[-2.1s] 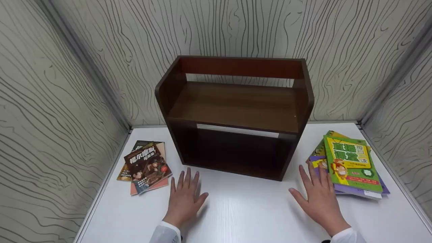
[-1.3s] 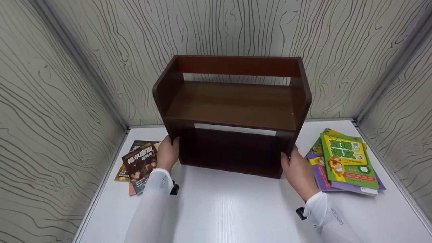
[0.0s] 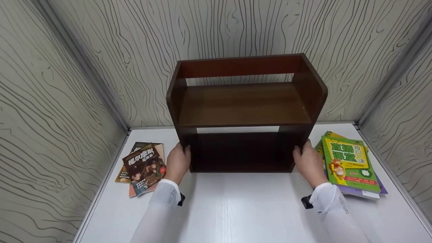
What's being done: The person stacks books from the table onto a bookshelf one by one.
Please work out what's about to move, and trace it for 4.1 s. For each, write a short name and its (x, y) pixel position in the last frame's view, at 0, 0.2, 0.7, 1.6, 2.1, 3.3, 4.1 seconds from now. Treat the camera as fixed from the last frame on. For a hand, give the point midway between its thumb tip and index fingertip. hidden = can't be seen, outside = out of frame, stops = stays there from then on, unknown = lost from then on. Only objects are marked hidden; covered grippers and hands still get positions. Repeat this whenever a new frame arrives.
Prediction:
green and yellow book: (350, 164) (350, 164) (350, 164) (350, 164) (349, 165) (339, 177) (330, 188)
left hand: (193, 150) (193, 151) (193, 151) (197, 168) (239, 208) (310, 219) (315, 225)
right hand: (303, 148) (304, 150) (303, 150) (310, 164) (351, 170) (344, 187) (350, 182)

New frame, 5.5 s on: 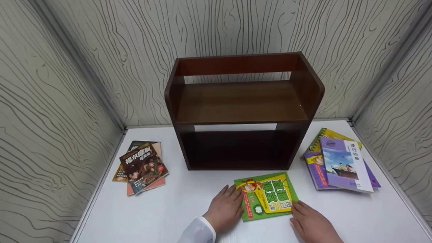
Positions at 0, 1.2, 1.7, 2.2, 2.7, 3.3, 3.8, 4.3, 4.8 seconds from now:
green and yellow book: (267, 196) (254, 193) (253, 193) (254, 192) (254, 191) (252, 192) (253, 176) (254, 156) (250, 122)
left hand: (250, 205) (232, 206) (228, 204) (227, 202) (232, 200) (228, 200) (225, 188) (220, 170) (216, 139)
right hand: (293, 220) (287, 204) (289, 204) (289, 202) (289, 201) (286, 203) (291, 187) (298, 168) (297, 136)

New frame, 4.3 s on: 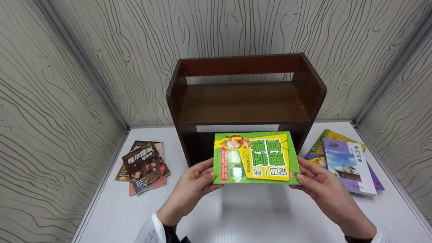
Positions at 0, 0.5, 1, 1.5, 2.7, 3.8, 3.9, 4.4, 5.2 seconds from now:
green and yellow book: (255, 157) (251, 123) (247, 101) (244, 101) stops
left hand: (221, 170) (217, 139) (216, 117) (218, 111) (220, 111) (228, 176) (228, 180) (237, 198) (280, 210)
right hand: (300, 170) (298, 137) (286, 112) (281, 108) (279, 114) (281, 168) (281, 173) (287, 190) (344, 176)

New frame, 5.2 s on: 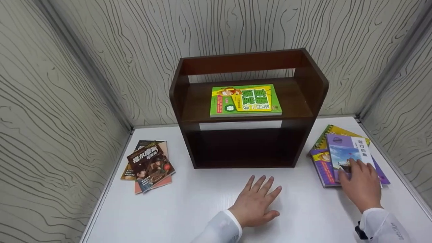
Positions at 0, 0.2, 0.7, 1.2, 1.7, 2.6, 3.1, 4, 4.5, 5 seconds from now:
lavender and white book with boat picture: (352, 161) (352, 160) (353, 160) (352, 161) (347, 168) (324, 189) (317, 193) (286, 198) (276, 194) (259, 190)
left hand: (285, 205) (293, 205) (312, 214) (310, 214) (313, 218) (315, 226) (306, 228) (268, 208) (256, 198) (241, 191)
right hand: (349, 170) (359, 169) (362, 162) (355, 168) (354, 163) (337, 192) (329, 183) (312, 200) (303, 203) (286, 204)

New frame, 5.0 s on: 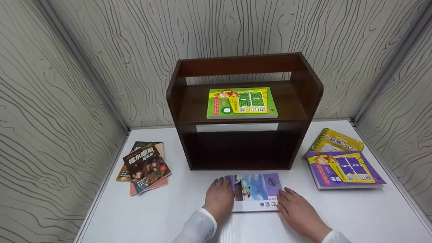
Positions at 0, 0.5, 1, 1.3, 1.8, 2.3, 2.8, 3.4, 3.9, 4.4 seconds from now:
lavender and white book with boat picture: (254, 192) (249, 192) (248, 194) (249, 193) (250, 191) (251, 189) (252, 188) (251, 188) (251, 181) (255, 169)
left hand: (237, 193) (233, 191) (229, 200) (229, 202) (226, 198) (227, 198) (229, 199) (228, 200) (225, 193) (225, 182)
right hand: (282, 207) (276, 206) (283, 203) (283, 202) (287, 201) (290, 199) (291, 198) (288, 198) (288, 193) (297, 181)

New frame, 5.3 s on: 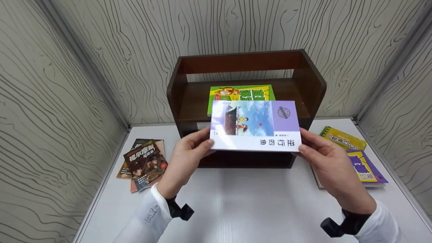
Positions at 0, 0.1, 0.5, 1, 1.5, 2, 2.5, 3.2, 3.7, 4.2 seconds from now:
lavender and white book with boat picture: (254, 125) (253, 119) (248, 98) (245, 94) (244, 97) stops
left hand: (217, 140) (216, 133) (214, 111) (215, 104) (216, 106) (216, 106) (217, 107) (234, 144) (233, 176) (230, 190)
right hand: (305, 142) (303, 135) (293, 112) (283, 105) (282, 108) (282, 108) (284, 108) (279, 142) (278, 173) (288, 187)

